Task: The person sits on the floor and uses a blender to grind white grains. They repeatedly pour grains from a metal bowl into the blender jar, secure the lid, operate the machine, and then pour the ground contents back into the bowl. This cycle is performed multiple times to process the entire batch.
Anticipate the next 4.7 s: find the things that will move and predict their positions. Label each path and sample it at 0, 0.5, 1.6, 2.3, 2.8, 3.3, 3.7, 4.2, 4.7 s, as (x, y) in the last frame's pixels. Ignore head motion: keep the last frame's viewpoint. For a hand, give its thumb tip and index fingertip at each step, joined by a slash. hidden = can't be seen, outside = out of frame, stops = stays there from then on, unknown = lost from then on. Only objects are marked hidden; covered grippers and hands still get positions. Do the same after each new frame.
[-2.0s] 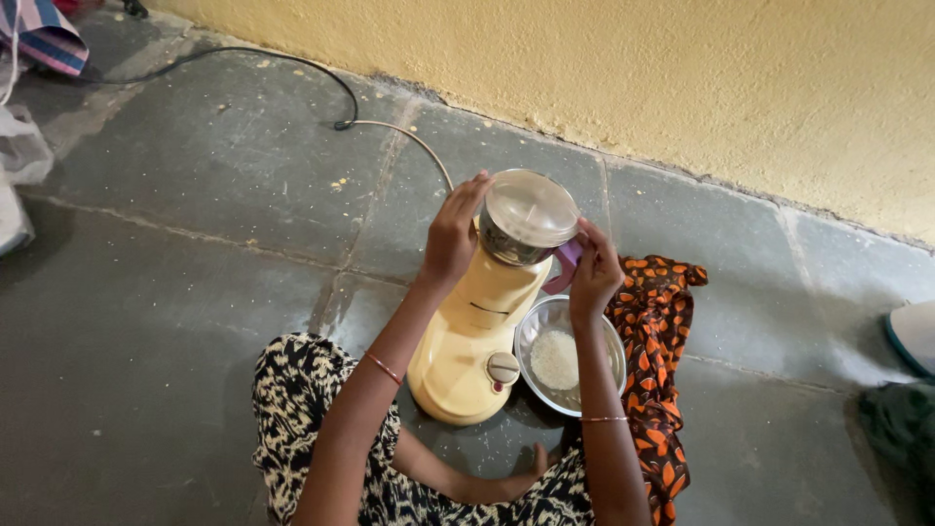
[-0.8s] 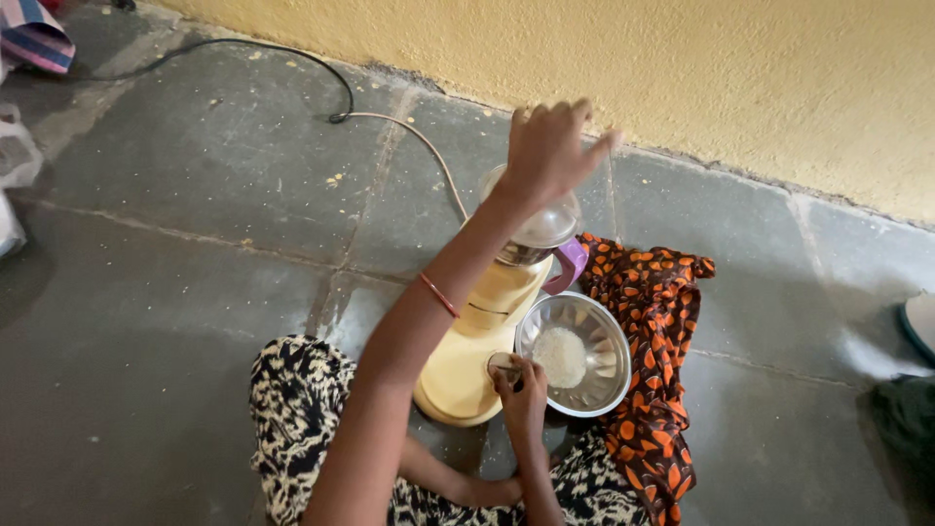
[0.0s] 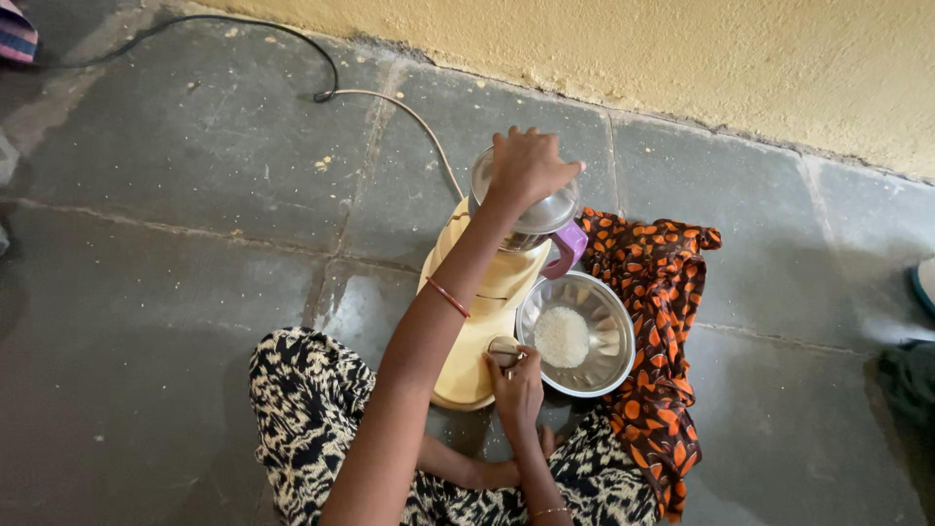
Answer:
clear plastic blender lid: (526, 196) (524, 198) (523, 196) (522, 194) (532, 203) (431, 250) (417, 406) (436, 365) (434, 370)
steel blender jar with purple handle: (526, 226) (526, 226) (526, 226) (526, 226) (526, 226) (519, 198) (520, 199) (633, 289) (619, 333)
left hand: (585, 167)/(548, 162) (583, 168)/(551, 156) (582, 164)/(548, 160) (583, 161)/(550, 158) (576, 233)/(571, 128) (447, 260)/(430, 172) (376, 372)/(436, 368) (400, 348)/(436, 332) (403, 345)/(441, 336)
right hand: (487, 355)/(521, 349) (486, 349)/(516, 362) (508, 363)/(511, 346) (498, 347)/(513, 360) (586, 270)/(602, 245) (596, 194)/(583, 218) (607, 185)/(596, 195) (727, 292)/(710, 311) (597, 341)/(608, 335)

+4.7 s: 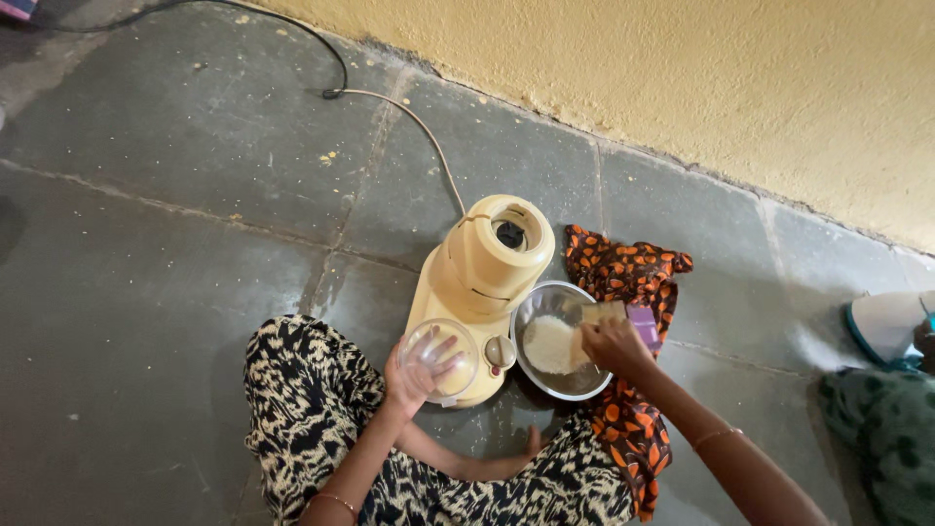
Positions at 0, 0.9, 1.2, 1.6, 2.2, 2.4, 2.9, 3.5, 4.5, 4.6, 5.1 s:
steel blender jar with purple handle: (611, 327) (603, 329) (631, 277) (557, 178) (542, 193) (544, 191) (533, 185) stops
right hand: (586, 336)/(596, 332) (630, 294)/(629, 301) (694, 262)/(684, 268) (630, 176)/(613, 190) (620, 201)/(598, 213) (618, 211)/(596, 221) (595, 236)/(575, 236) (545, 327)/(569, 315) (648, 192)/(644, 216) (620, 135)/(615, 171) (624, 169)/(609, 173)

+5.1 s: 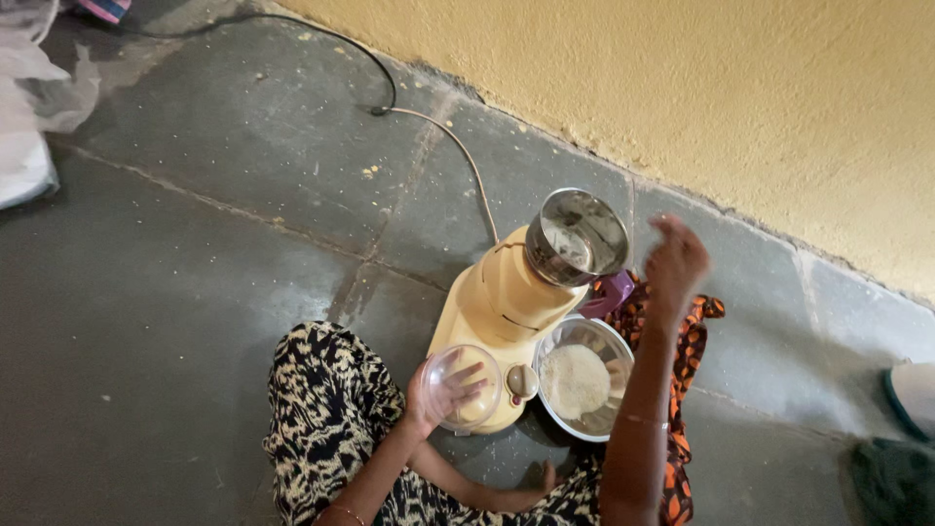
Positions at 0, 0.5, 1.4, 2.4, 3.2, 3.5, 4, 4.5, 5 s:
right hand: (668, 231)/(651, 233) (553, 378)/(541, 365) (579, 203)/(586, 212) (541, 378)/(548, 361) (668, 302)/(661, 322) (613, 200)/(613, 187) (712, 271)/(699, 260) (543, 378)/(549, 357) (545, 384)/(552, 388)

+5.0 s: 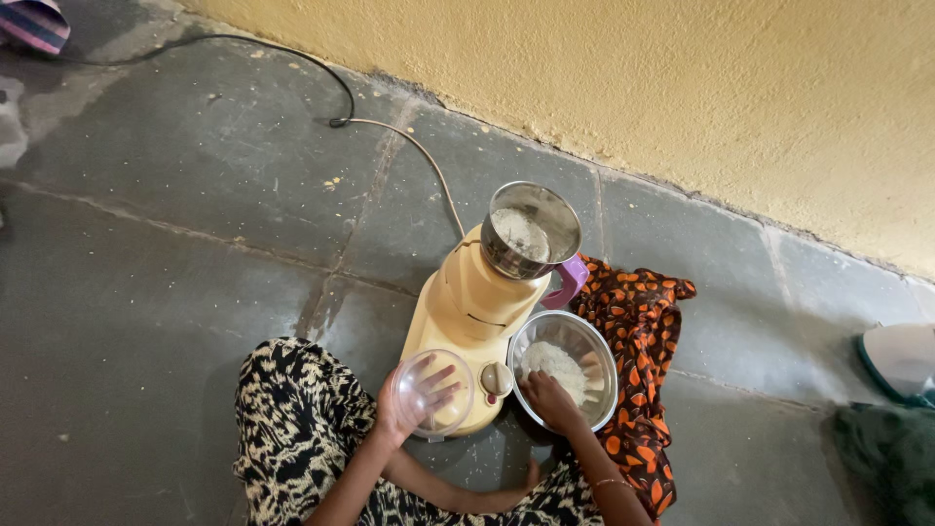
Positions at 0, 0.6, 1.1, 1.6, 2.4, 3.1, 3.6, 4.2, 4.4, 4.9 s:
right hand: (523, 382)/(531, 385) (581, 335)/(572, 351) (573, 171)/(570, 190) (645, 250)/(618, 259) (535, 390)/(524, 377) (522, 360)/(526, 348) (552, 340)/(555, 356) (565, 165)/(554, 184) (524, 203)/(511, 194) (514, 179)/(513, 201)

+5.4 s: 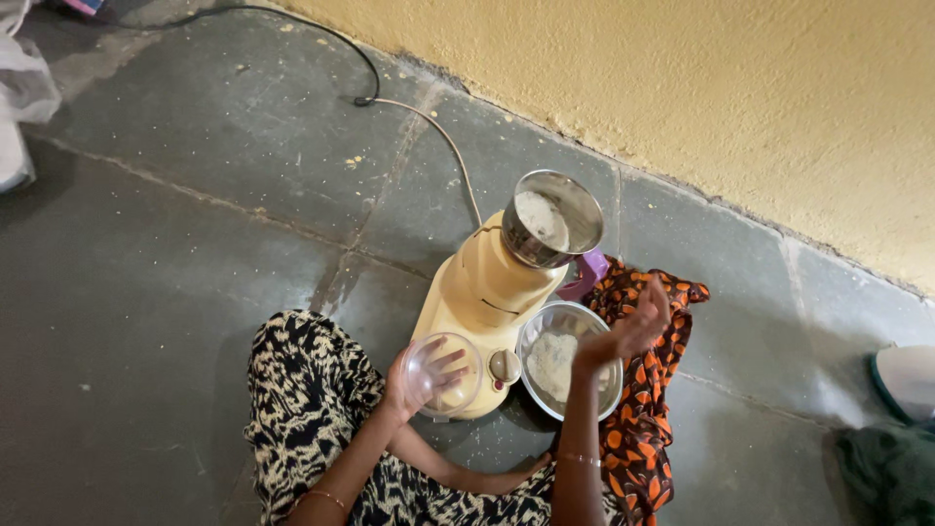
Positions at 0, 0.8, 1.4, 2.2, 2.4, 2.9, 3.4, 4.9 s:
clear plastic blender lid: (441, 373) (440, 376) (437, 375) (439, 377) (439, 379) (435, 378) (435, 379) (469, 360)
left hand: (411, 340)/(446, 338) (410, 345)/(444, 342) (409, 343)/(443, 342) (408, 346)/(443, 343) (409, 346)/(444, 343) (406, 345)/(442, 343) (406, 346)/(440, 344) (428, 335)/(466, 331)
right hand: (641, 302)/(628, 282) (546, 360)/(537, 345) (554, 361)/(548, 352) (528, 344)/(597, 333) (531, 335)/(565, 314) (537, 329)/(548, 326) (579, 344)/(572, 354) (625, 318)/(622, 320)

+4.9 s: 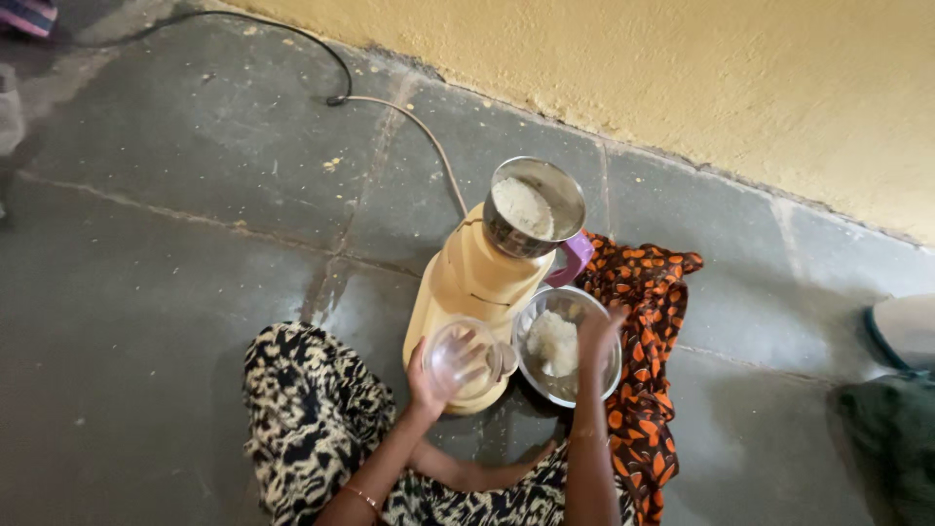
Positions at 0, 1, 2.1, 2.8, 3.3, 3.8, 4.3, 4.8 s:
right hand: (617, 306)/(615, 308) (521, 348)/(525, 334) (575, 324)/(572, 335) (593, 126)/(571, 156) (573, 137)/(560, 167) (555, 139)/(542, 171) (513, 180)/(521, 188) (525, 230)/(521, 216)

